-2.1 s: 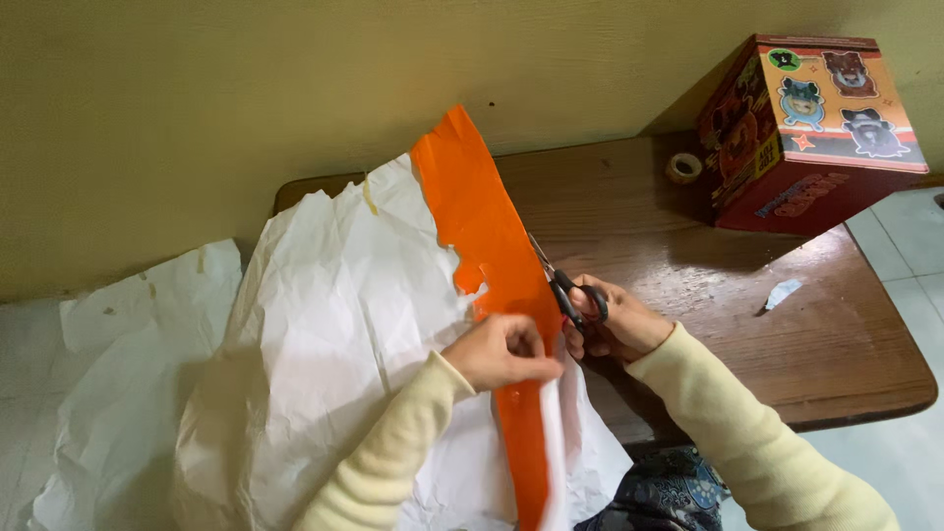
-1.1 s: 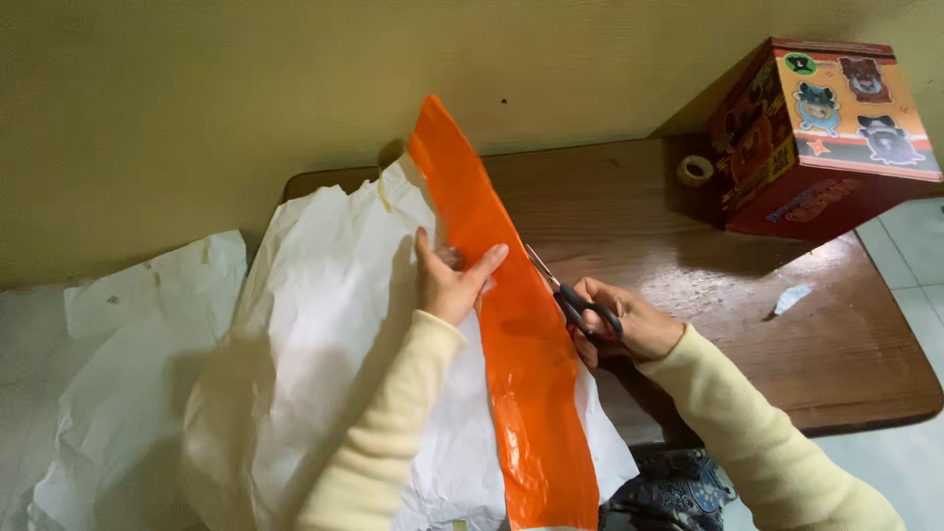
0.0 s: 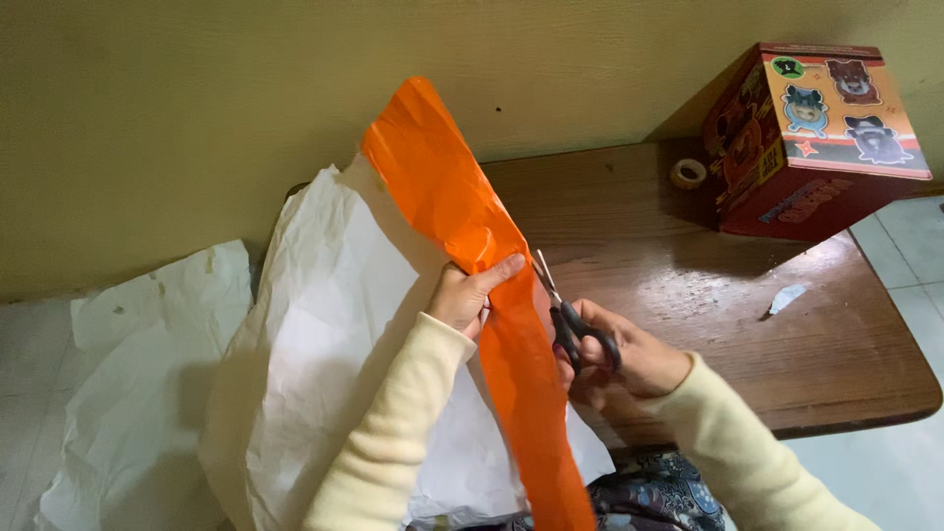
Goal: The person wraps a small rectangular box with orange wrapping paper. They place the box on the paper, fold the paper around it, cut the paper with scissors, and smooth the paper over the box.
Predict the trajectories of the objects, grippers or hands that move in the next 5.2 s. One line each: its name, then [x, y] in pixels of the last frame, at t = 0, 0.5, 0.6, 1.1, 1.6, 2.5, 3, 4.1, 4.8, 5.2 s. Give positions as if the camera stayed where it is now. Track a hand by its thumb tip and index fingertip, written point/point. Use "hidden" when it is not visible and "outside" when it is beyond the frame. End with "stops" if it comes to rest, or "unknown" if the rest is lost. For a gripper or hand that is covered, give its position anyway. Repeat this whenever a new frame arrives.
black-handled scissors: [566, 317] [575, 313] [570, 312] [565, 310] [564, 306] [575, 294] [569, 290] [568, 293] [569, 278] [571, 273]
orange wrapping strip: [509, 307] [512, 308] [514, 308] [519, 304] [520, 304] [523, 296] [524, 293] [528, 295] [539, 296] [542, 299]
left hand: [513, 259]/[508, 244] [508, 258]/[504, 239] [510, 259]/[505, 241] [516, 262]/[514, 247] [518, 265]/[513, 246] [530, 269]/[528, 246] [513, 235]/[509, 224] [511, 235]/[508, 225] [520, 241]/[515, 228] [527, 248]/[522, 234]
right hand: [581, 343]/[571, 331] [593, 327]/[569, 342] [588, 327]/[567, 338] [574, 333]/[571, 336] [570, 332]/[581, 323] [584, 322]/[596, 297] [580, 318]/[591, 295] [576, 319]/[588, 300] [576, 307]/[587, 287] [574, 298]/[593, 279]

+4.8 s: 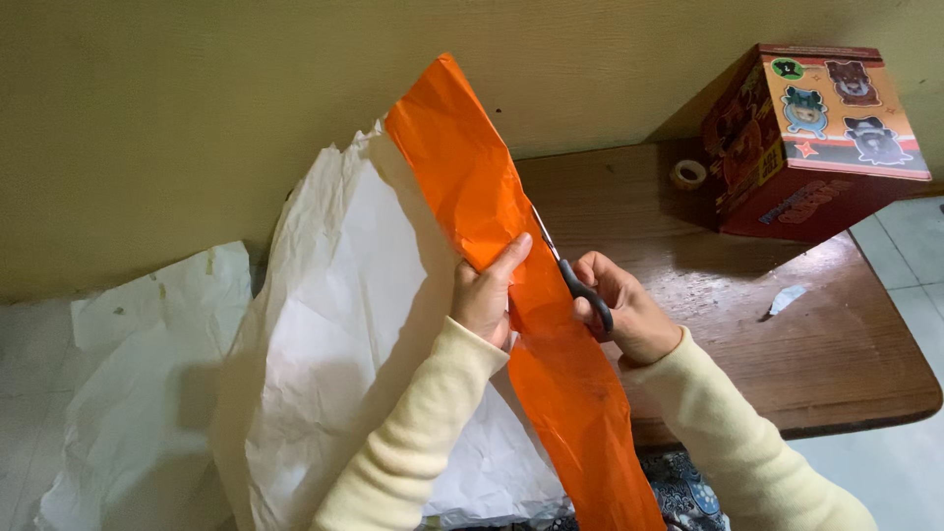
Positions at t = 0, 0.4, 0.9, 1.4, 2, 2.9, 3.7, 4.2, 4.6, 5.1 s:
black-handled scissors: [571, 277] [573, 272] [570, 277] [568, 279] [569, 280] [576, 270] [586, 273] [595, 274] [592, 271] [588, 278]
orange wrapping strip: [540, 295] [543, 299] [501, 292] [528, 299] [541, 302] [538, 303] [535, 304] [533, 308] [544, 312] [539, 319]
large crumpled white paper sheet: [376, 336] [377, 336] [357, 316] [379, 324] [378, 324] [378, 325] [405, 348] [413, 347] [417, 339] [418, 339]
left hand: [521, 240]/[516, 227] [528, 247]/[523, 233] [486, 208]/[483, 185] [511, 207]/[499, 188] [517, 210]/[509, 197] [524, 211]/[513, 195] [494, 147]/[472, 107] [538, 130]/[529, 119] [515, 135]/[549, 58] [547, 202]/[561, 129]
right hand: [577, 306]/[588, 286] [575, 298]/[594, 278] [575, 309]/[594, 278] [580, 305]/[585, 284] [582, 311]/[583, 282] [585, 301]/[597, 267] [596, 305]/[603, 270] [623, 312]/[591, 277] [612, 306]/[589, 272] [608, 316]/[585, 281]

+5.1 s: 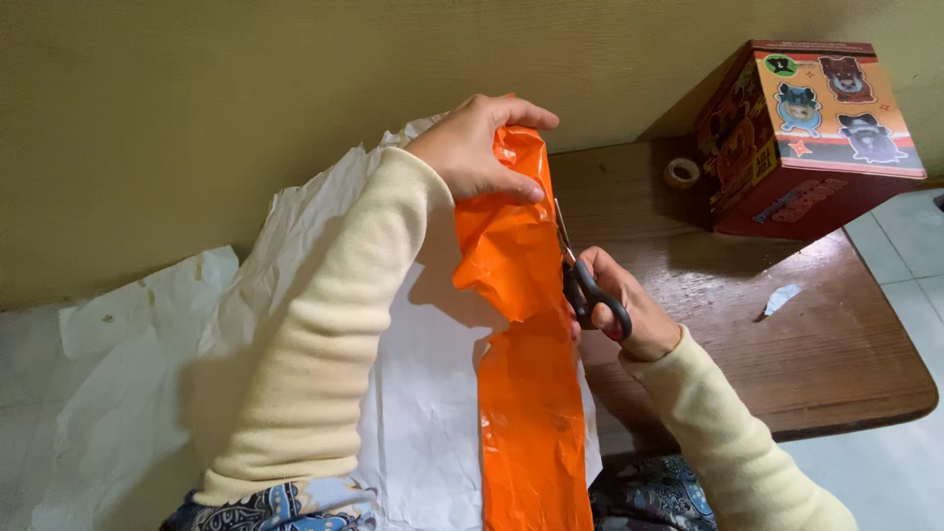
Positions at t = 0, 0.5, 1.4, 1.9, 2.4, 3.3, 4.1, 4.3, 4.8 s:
black-handled scissors: [580, 276] [578, 273] [584, 270] [586, 272] [592, 275] [598, 264] [596, 266] [593, 264] [592, 259]
left hand: [538, 200]/[551, 127] [534, 196]/[549, 122] [546, 213]/[568, 137] [524, 183]/[561, 124] [526, 196]/[572, 129] [534, 154]/[560, 86] [543, 200]/[567, 147] [541, 205]/[567, 142] [543, 215]/[573, 149]
right hand: [600, 313]/[577, 279] [595, 305]/[593, 276] [593, 300]/[595, 269] [588, 298]/[599, 270] [600, 304]/[594, 275] [622, 294]/[593, 274] [607, 289]/[594, 271] [603, 289]/[593, 269] [598, 281]/[594, 262]

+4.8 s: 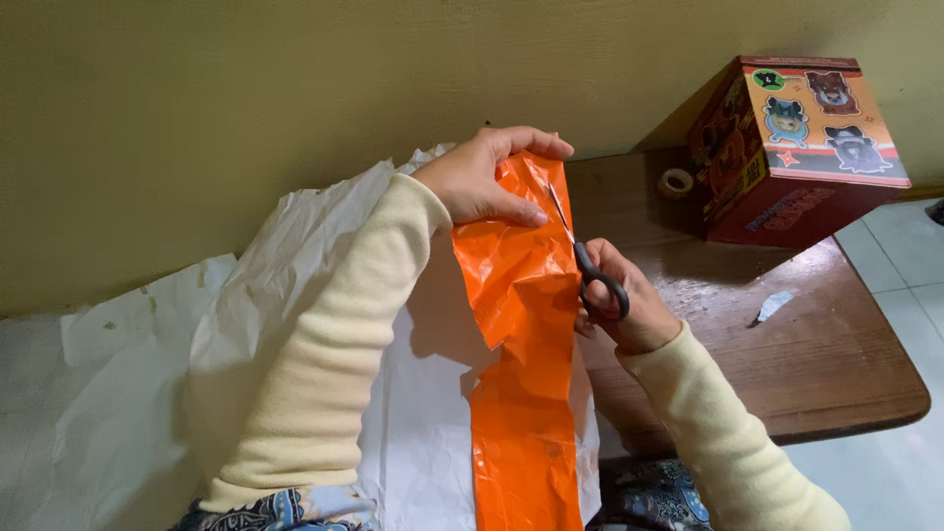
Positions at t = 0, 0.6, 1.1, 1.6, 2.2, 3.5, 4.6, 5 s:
black-handled scissors: [586, 261] [584, 254] [584, 248] [601, 232] [613, 234] stops
orange wrapping strip: [528, 336] [522, 338] [519, 340] [521, 339] [560, 282] [672, 291] [672, 270] [685, 307]
large crumpled white paper sheet: [406, 354] [406, 356] [408, 360] [406, 363] [406, 373] [390, 331] [411, 326] [411, 326]
left hand: [539, 222]/[567, 158] [543, 232]/[572, 168] [549, 244]/[582, 173] [537, 216]/[557, 116] [500, 101]/[514, 68] [554, 246]/[522, 183] [613, 237]/[560, 171] [628, 340]/[612, 250]
right hand: [593, 286]/[589, 268] [595, 275]/[588, 255] [594, 273]/[583, 252] [604, 262]/[613, 244] [623, 259]/[641, 223] [689, 232]/[697, 160] [691, 257]/[714, 192] [747, 232]/[803, 219]

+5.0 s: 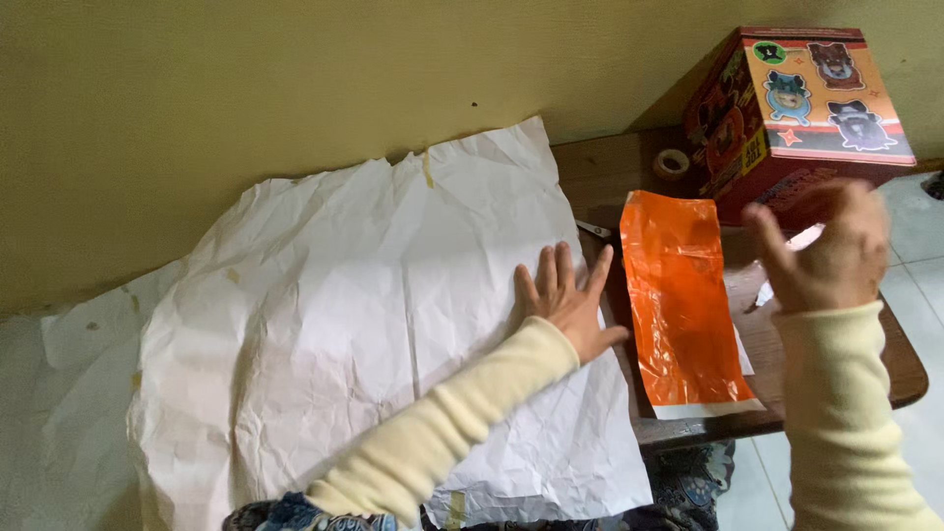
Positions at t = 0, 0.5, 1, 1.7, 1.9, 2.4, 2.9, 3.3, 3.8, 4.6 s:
orange wrapping strip: [681, 302] [691, 313] [696, 325] [680, 303] [711, 255] [768, 268] stops
large crumpled white paper sheet: [383, 332] [383, 332] [383, 332] [383, 332] [383, 332] [385, 357] [440, 338] [447, 358] [436, 362] [449, 342]
red and orange cartoon box: [797, 125] [784, 123] [744, 103] [466, 223] [465, 224] [487, 225] [581, 235] [474, 245] [427, 263] [433, 270]
left hand: [624, 337]/[606, 245] [685, 279]/[692, 187] [536, 255]/[524, 218] [441, 234]/[406, 182] [426, 230]/[390, 176] [499, 258]/[476, 214] [561, 308]/[551, 257] [448, 264]/[416, 208] [413, 279]/[366, 215] [472, 170]/[478, 161]
right hand: [745, 224]/[803, 209] [755, 164]/[849, 126] [710, 220]/[808, 167] [649, 275]/[694, 207] [711, 237]/[744, 189] [567, 238]/[580, 194] [666, 242]/[666, 208] [551, 297]/[544, 267] [523, 166]/[527, 169] [520, 173]/[524, 171]

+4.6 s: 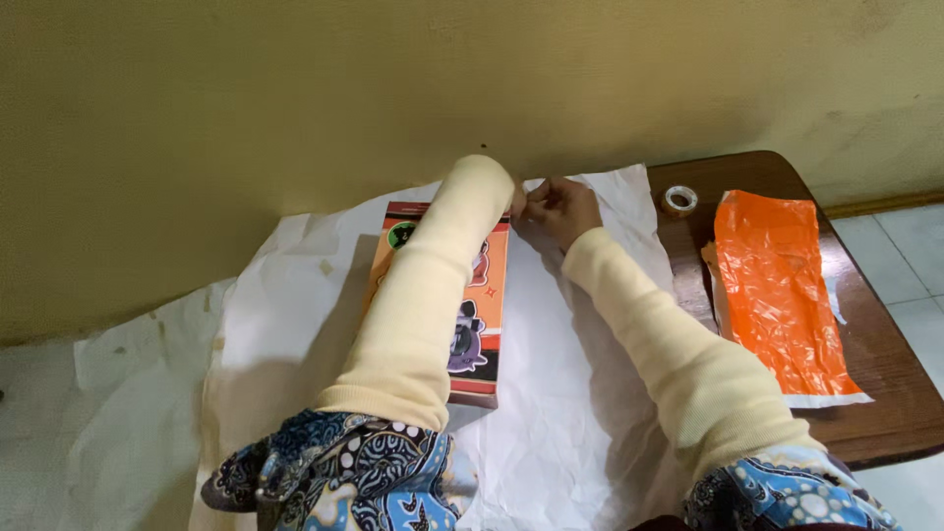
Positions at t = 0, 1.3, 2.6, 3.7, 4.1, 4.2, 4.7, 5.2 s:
large crumpled white paper sheet: [465, 369] [465, 385] [465, 385] [480, 365] [489, 362] [514, 347] [535, 347] [535, 347]
red and orange cartoon box: [450, 302] [450, 302] [440, 302] [483, 304] [483, 304] [483, 304] [483, 304] [506, 321]
left hand: [487, 201]/[493, 193] [546, 179]/[553, 145] [336, 321]/[345, 294] [286, 329]/[252, 315] [297, 325]/[278, 316] [306, 325]/[285, 314] [377, 288]/[359, 266] [400, 274]/[393, 269]
right hand: [533, 204]/[537, 201] [694, 172]/[702, 162] [513, 270]/[512, 186] [587, 339]/[583, 277] [680, 275]/[699, 220] [712, 242]/[736, 200] [664, 228]/[658, 192] [572, 308]/[561, 260]

